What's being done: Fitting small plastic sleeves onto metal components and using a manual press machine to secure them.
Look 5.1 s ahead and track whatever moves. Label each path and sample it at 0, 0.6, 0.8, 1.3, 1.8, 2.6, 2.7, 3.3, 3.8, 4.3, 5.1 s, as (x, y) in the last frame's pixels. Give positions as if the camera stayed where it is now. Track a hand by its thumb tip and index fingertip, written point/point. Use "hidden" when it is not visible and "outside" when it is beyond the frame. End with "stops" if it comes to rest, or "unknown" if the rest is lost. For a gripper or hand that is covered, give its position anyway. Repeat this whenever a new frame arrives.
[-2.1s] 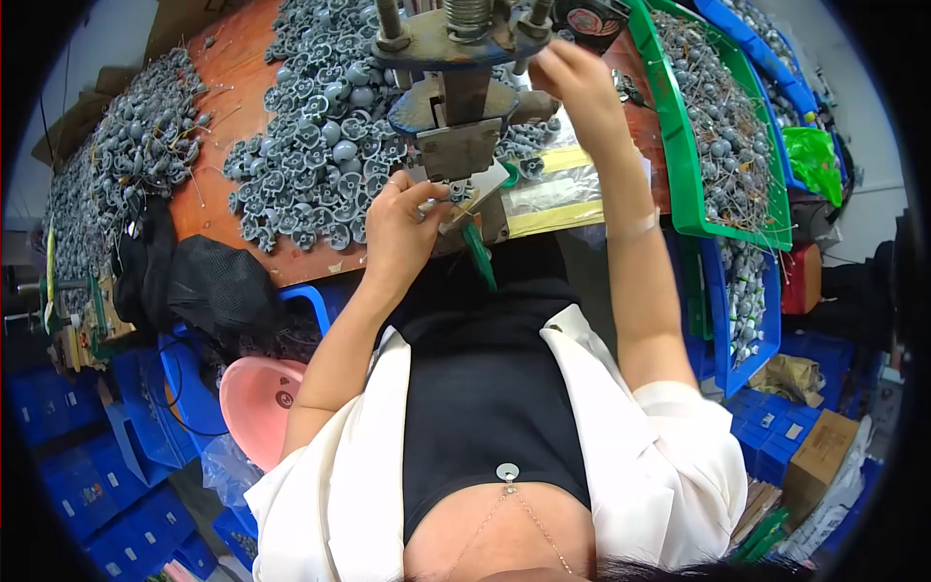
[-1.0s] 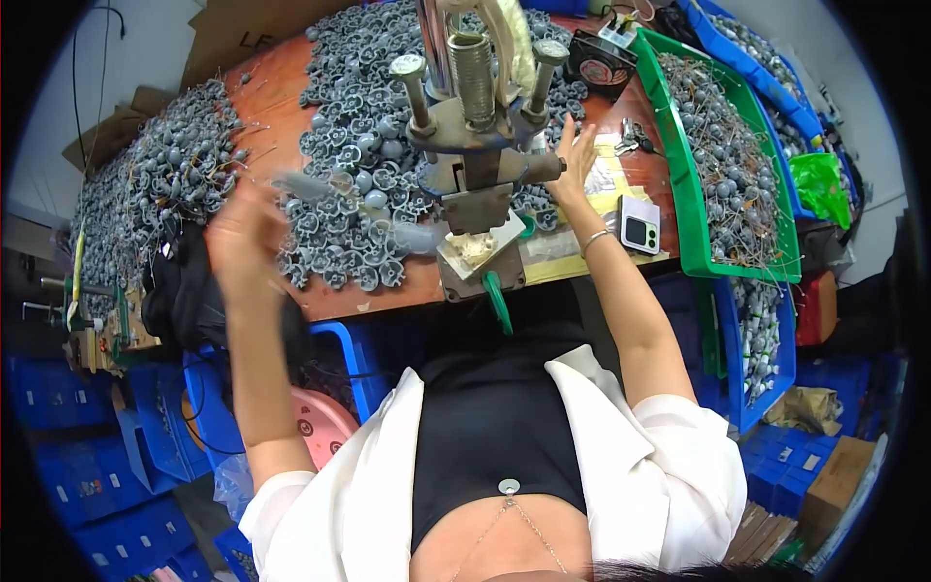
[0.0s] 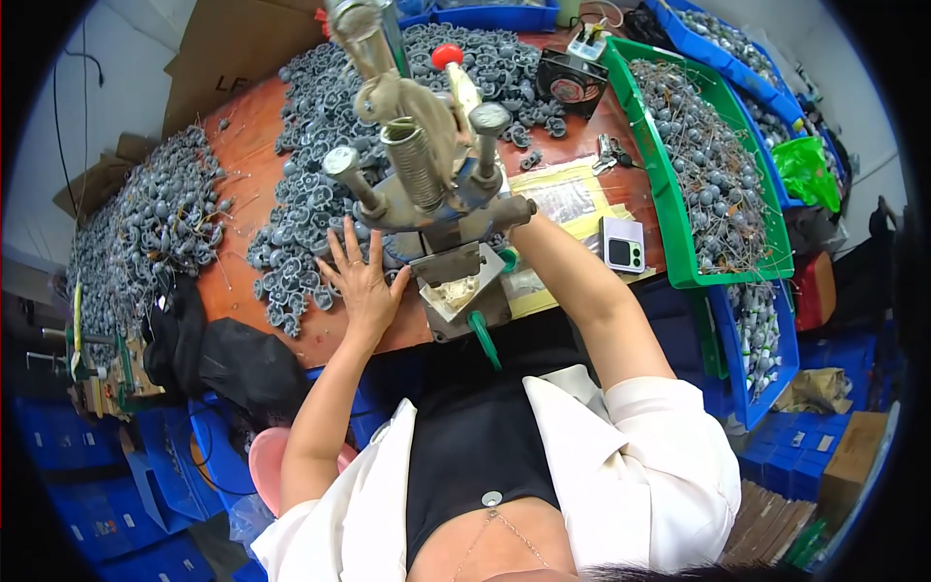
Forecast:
metal wire with grey ball: hidden hidden hidden hidden hidden hidden hidden hidden hidden (575, 346) (467, 325)
grey plastic half shell: hidden hidden hidden hidden hidden (415, 309) (419, 312) (447, 287) (464, 284) stops
left hand: (408, 270)/(383, 228) (418, 275)/(406, 258) (424, 272)/(419, 234) (424, 265)/(411, 228) (413, 257)/(398, 222) (388, 262)/(385, 247) (400, 272)/(398, 257) (463, 292)/(448, 281) (374, 242)/(367, 224) (387, 190)/(396, 181) (430, 308)/(436, 287)
right hand: (455, 160)/(460, 137) (549, 105)/(567, 105) (528, 112)/(551, 105) (500, 153)/(461, 133) (393, 146)/(379, 116) (719, 136)/(716, 135) (711, 137)/(710, 136) (804, 101)/(795, 100) (815, 189)/(799, 183) (585, 341)/(582, 346) (479, 330)/(492, 348)

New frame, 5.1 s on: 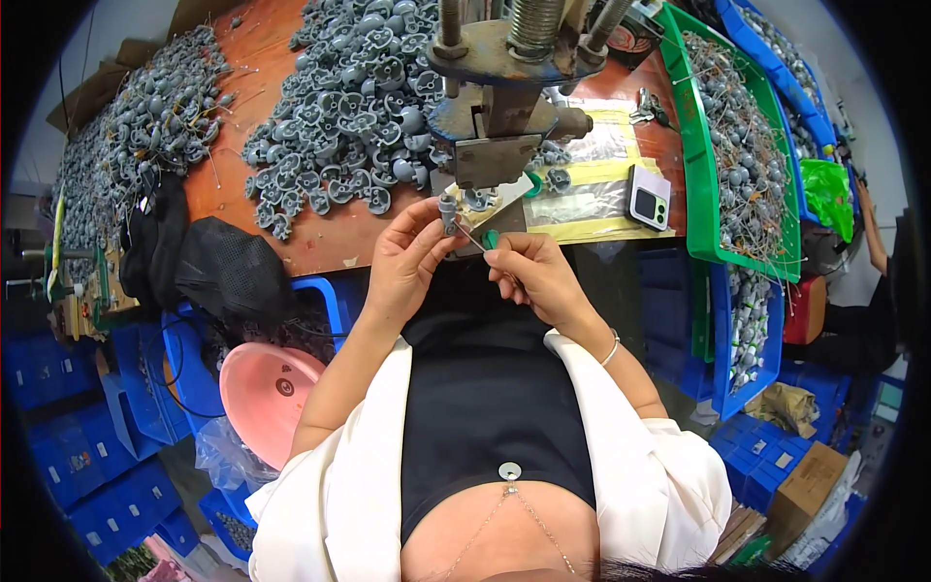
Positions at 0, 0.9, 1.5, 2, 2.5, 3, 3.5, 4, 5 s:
press lever with red knob: hidden hidden hidden hidden (690, 156) (537, 25) stops
metal wire with grey ball: (477, 243) (489, 225) (473, 219) (488, 218) (479, 215) hidden hidden hidden hidden
small grey plastic sleeve: (448, 212) (453, 210) (457, 208) (471, 196) hidden hidden hidden hidden hidden
left hand: (437, 221)/(445, 199) (408, 199)/(400, 183) (464, 210)/(461, 195) (463, 213)/(465, 198) (470, 238)/(458, 236) (118, 162)/(129, 142) (541, 234)/(567, 219) (559, 232)/(578, 215) (484, 198)/(472, 189)
right hand: (490, 250)/(501, 272) (522, 225)/(525, 226) (489, 217)/(499, 214) (586, 1)/outside (710, 216)/(716, 167) (683, 194)/(678, 187) (756, 136)/(754, 135) (824, 123)/(814, 123) (563, 158)/(570, 147)

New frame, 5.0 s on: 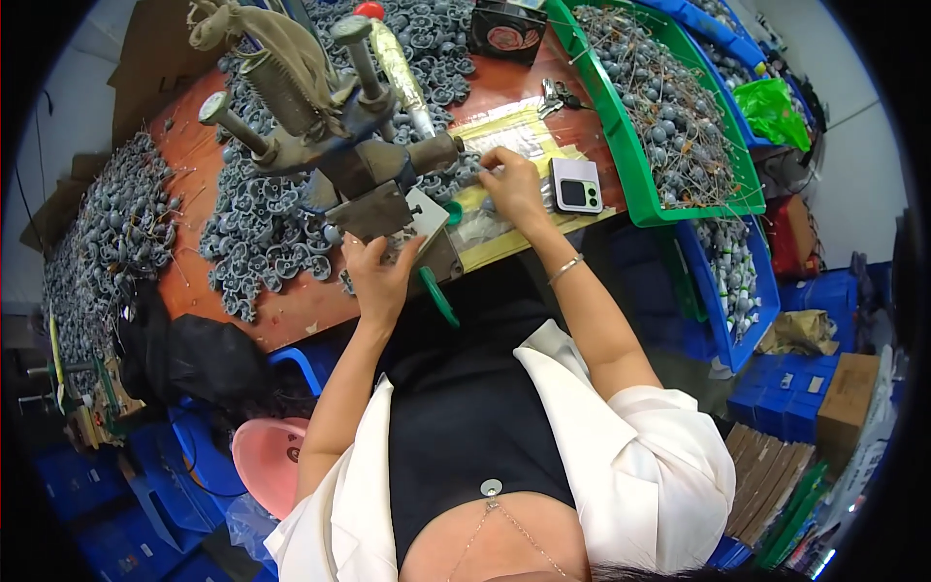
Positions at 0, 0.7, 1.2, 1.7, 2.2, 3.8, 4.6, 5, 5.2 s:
press lever with red knob: (397, 70) hidden hidden hidden hidden (527, 156) (397, 46) stops
metal wire with grey ball: (477, 172) (437, 290) (424, 285) (425, 278) (455, 292) (410, 264) (300, 249) hidden hidden
small grey plastic sleeve: hidden (421, 299) (361, 271) (379, 261) (440, 268) hidden hidden hidden hidden
left hand: (412, 239)/(398, 234) (431, 301)/(428, 277) (352, 272)/(353, 252) (357, 271)/(361, 254) (426, 304)/(430, 279) (393, 258)/(387, 246) (206, 275)/(228, 267) (293, 280)/(284, 260) (360, 290)/(360, 268)
right hand: (483, 176)/(488, 163) (442, 309)/(444, 295) (461, 287)/(457, 287) (452, 287)/(464, 294) (444, 267)/(441, 275) (441, 156)/(437, 146) (635, 41)/(632, 40) (592, 31)/(587, 23) (620, 16)/(623, 16)

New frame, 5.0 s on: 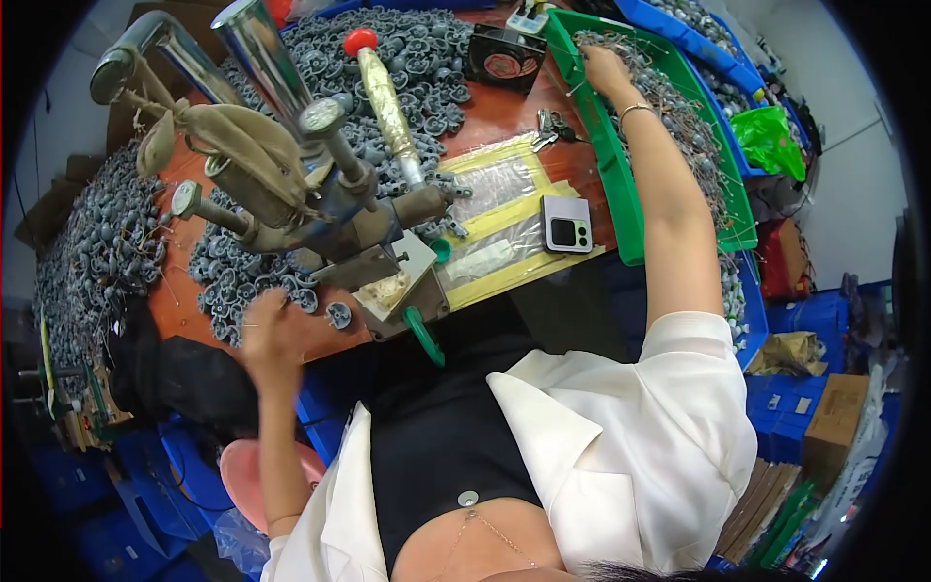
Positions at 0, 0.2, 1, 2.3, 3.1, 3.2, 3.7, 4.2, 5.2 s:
metal wire with grey ball: hidden hidden hidden (421, 330) (422, 357) (420, 353) (420, 351) (417, 357) (411, 361)
grey plastic half shell: (337, 314) (331, 313) hidden (381, 288) stops
small grey plastic sleeve: hidden hidden hidden (405, 331) (391, 315) (391, 318) (409, 344) (391, 347) (401, 361)
left hand: (282, 310)/(274, 289) (348, 321)/(349, 300) (379, 283)/(364, 259) (405, 341)/(416, 323) (370, 305)/(388, 279) (374, 309)/(390, 279) (394, 340)/(417, 320) (372, 333)/(399, 305) (396, 360)/(402, 325)
right hand: (593, 58)/(589, 50) (623, 45)/(626, 44) (802, 79)/(789, 66) (428, 338)/(414, 302) (412, 352)/(461, 397) (412, 349)/(458, 399) (402, 359)/(439, 389) (402, 363)/(432, 388) (415, 325)/(415, 358)

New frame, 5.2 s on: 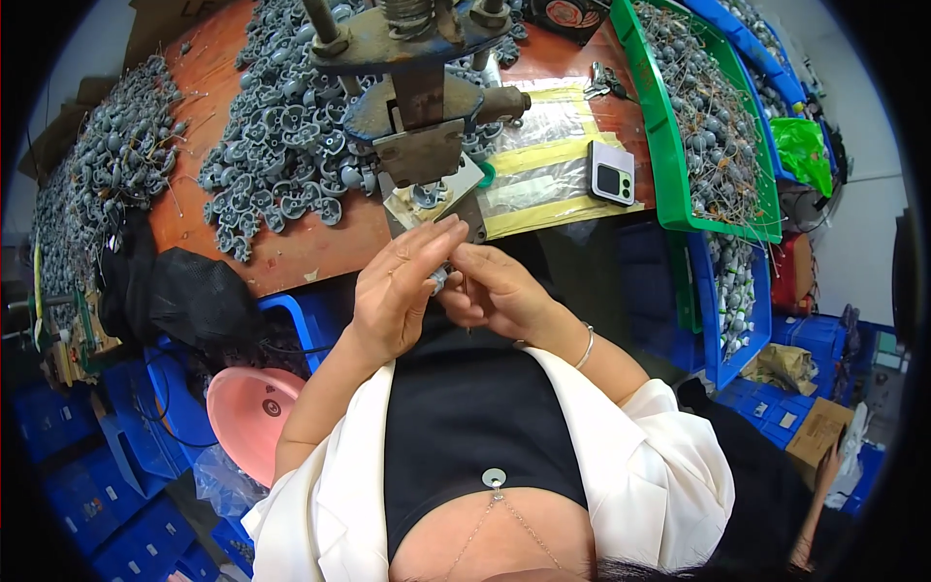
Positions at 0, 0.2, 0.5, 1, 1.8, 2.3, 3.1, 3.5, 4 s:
press lever with red knob: hidden hidden hidden hidden (463, 11) (463, 11) (622, 258) (578, 9) (578, 9)
metal wire with grey ball: (451, 279) (437, 266) (406, 240) (436, 237) (419, 198) (411, 201) (434, 217) (410, 210) (140, 142)
grey plastic half shell: (429, 194) (429, 194) (429, 194) (429, 194) hidden hidden hidden (409, 195) hidden
small grey plastic sleeve: (439, 278) (425, 266) (433, 238) (427, 238) (413, 196) (410, 194) hidden hidden hidden
left hand: (438, 273)/(451, 234) (356, 266)/(364, 224) (276, 241)/(246, 205) (373, 239)/(374, 206) (413, 209)/(407, 192) (392, 206)/(400, 192) (418, 208)/(417, 198) (404, 237)/(403, 235) (114, 185)/(131, 164)
right hand: (458, 242)/(451, 279) (457, 249)/(453, 267) (466, 223)/(465, 229) (458, 231)/(461, 222) (431, 213)/(435, 185) (426, 221)/(436, 197) (536, 181)/(548, 173) (625, 99)/(648, 74) (681, 102)/(679, 100)

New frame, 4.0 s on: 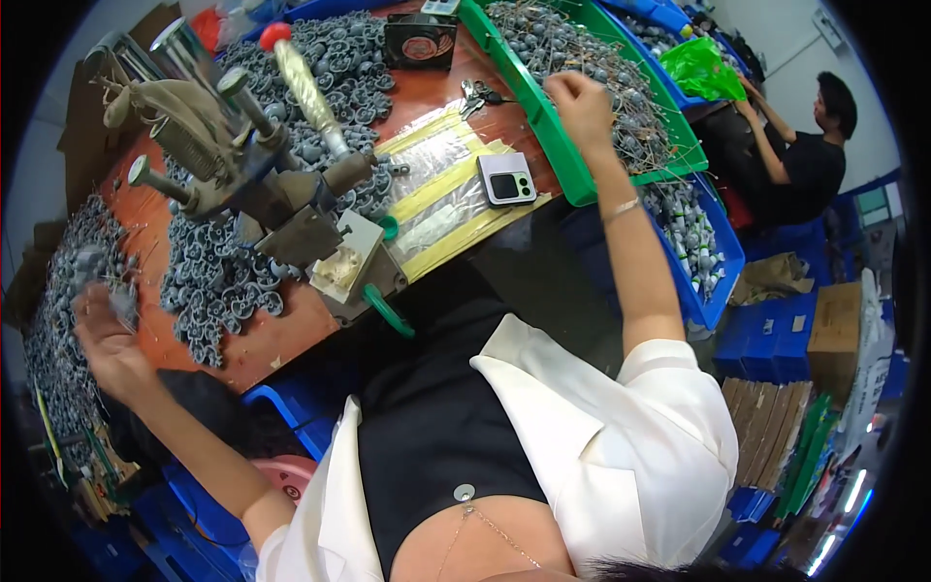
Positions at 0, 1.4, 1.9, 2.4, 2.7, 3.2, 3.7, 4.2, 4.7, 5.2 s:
metal wire with grey ball: hidden (462, 320) (443, 296) (448, 282) (436, 291) (359, 297) (359, 298) (370, 290) (356, 278) (350, 282)
grey plastic half shell: hidden (305, 278) (334, 270) (330, 269) (330, 269) (330, 269) (330, 269) (330, 269) hidden hidden
small grey plastic sleeve: hidden hidden hidden hidden hidden (309, 274) (337, 296) (376, 285) (349, 275) (344, 268)
left hand: (95, 325)/(102, 304) (324, 280)/(318, 259) (356, 272)/(340, 252) (265, 204)/(258, 186) (265, 177)/(256, 165) (309, 283)/(298, 265) (335, 305)/(326, 282) (312, 312)/(302, 290) (352, 296)/(341, 281) (345, 279)/(338, 266)
right hand: (552, 83)/(550, 82) (461, 304)/(460, 299) (441, 297)/(437, 302) (444, 272)/(443, 282) (430, 286)/(440, 295) (382, 294)/(386, 295) (365, 298)/(381, 302) (384, 255)/(385, 256) (360, 280)/(360, 270) (367, 266)/(377, 259)

